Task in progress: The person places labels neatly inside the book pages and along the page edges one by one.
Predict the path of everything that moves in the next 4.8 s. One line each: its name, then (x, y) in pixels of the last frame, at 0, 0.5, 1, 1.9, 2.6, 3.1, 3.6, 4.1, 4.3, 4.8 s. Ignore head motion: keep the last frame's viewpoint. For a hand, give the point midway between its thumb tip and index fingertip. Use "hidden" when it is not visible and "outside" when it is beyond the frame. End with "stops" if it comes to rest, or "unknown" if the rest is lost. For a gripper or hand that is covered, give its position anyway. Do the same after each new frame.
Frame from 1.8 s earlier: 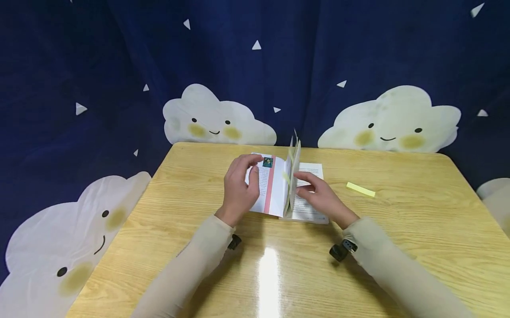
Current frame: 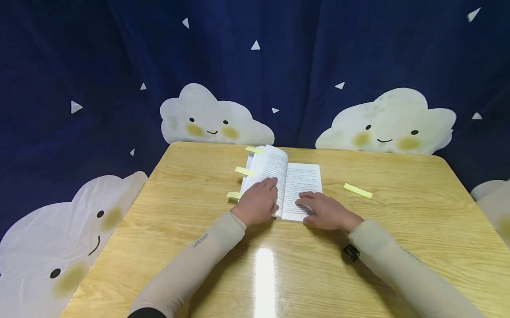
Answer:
right hand: (303, 210) (308, 212) (309, 213) (308, 211) (310, 212) (313, 212) (342, 195) (356, 181) (359, 183) (361, 189)

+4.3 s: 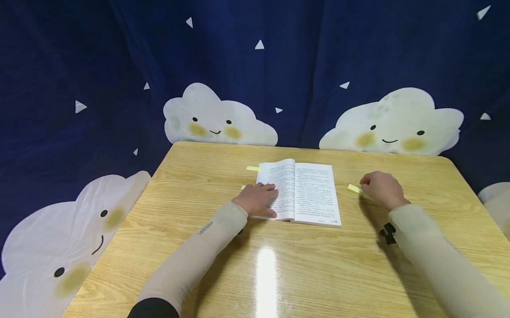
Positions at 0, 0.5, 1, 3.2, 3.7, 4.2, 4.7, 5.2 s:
right hand: (363, 184) (366, 190) (366, 191) (367, 196) (372, 194) (369, 193) stops

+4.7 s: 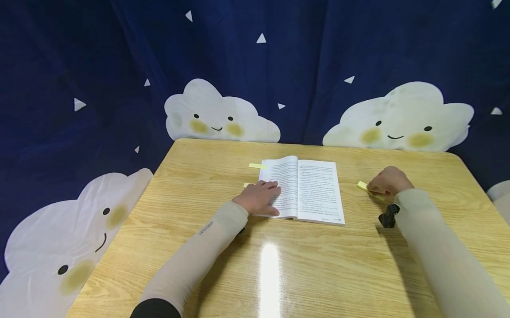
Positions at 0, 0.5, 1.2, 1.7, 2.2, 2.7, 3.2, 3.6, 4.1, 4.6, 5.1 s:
yellow sticky label: hidden hidden hidden hidden hidden hidden (365, 184) (365, 184) (365, 180) (354, 176) (342, 171)
right hand: (372, 191) (371, 191) (372, 190) (372, 190) (373, 190) (373, 190) (373, 190) (372, 190) (369, 181) (357, 175) (346, 172)

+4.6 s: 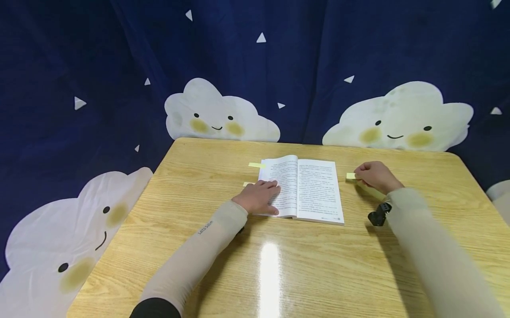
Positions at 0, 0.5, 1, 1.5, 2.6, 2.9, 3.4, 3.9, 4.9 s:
yellow sticky label: (353, 176) (341, 171) (338, 169) (336, 169) (335, 169) (335, 169) (336, 171) (339, 171) (345, 171)
right hand: (357, 175) (346, 171) (343, 169) (340, 169) (339, 171) (340, 165) (339, 171) (342, 171) (353, 169)

